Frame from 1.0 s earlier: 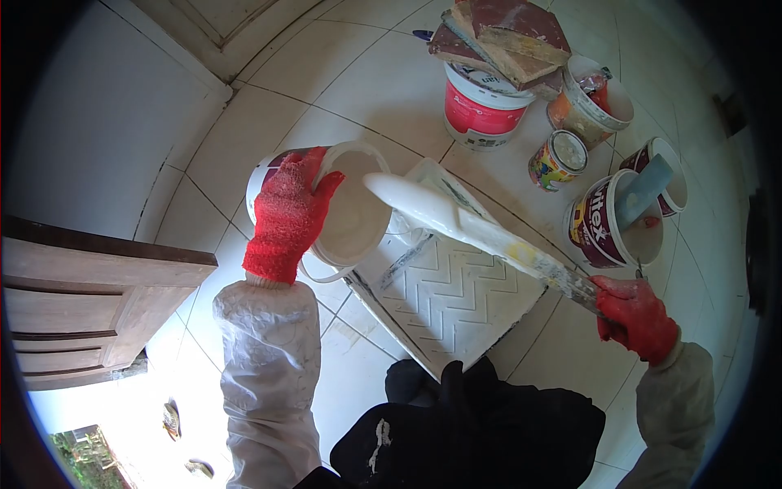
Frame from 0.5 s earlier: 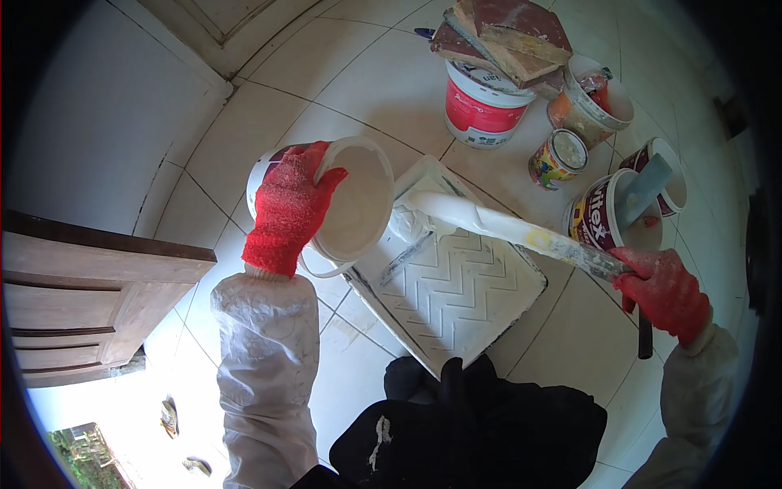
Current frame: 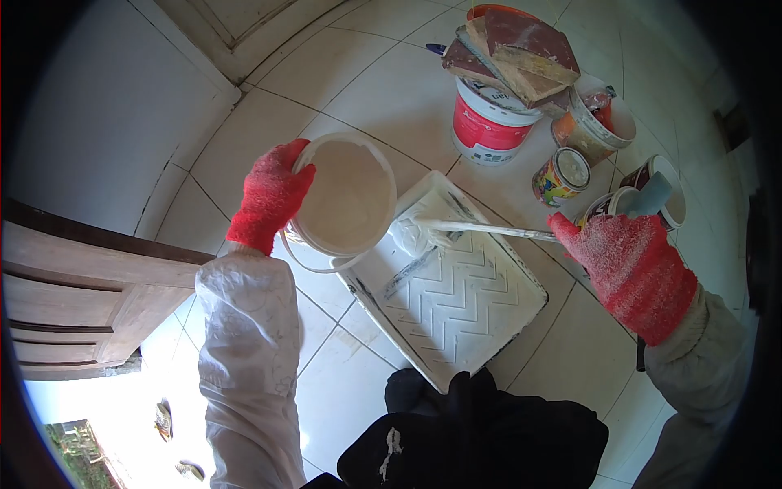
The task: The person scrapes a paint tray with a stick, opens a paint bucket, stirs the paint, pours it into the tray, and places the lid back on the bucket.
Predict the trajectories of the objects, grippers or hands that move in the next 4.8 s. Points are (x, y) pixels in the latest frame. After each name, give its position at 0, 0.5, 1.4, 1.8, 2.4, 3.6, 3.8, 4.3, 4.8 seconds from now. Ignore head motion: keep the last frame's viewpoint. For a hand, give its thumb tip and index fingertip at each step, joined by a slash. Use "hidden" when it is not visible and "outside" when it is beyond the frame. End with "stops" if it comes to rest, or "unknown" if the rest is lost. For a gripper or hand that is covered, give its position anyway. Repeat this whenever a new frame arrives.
white and maroon paint bucket: (338, 198) (356, 134) (353, 141) stops
paint-covered wooden stirring stick: hidden hidden hidden (483, 253) (422, 247) stops
round white bucket lid: hidden hidden (268, 332) (268, 332) (268, 332) (262, 311) (272, 165) (350, 106) (350, 117)
left hand: (312, 169)/(308, 148) (315, 124)/(309, 118) (430, 300)/(444, 299) (460, 349)/(468, 347) (309, 387)/(312, 382) (236, 333)/(247, 325) (215, 247)/(229, 231) (286, 148)/(289, 157) (312, 133)/(310, 137)

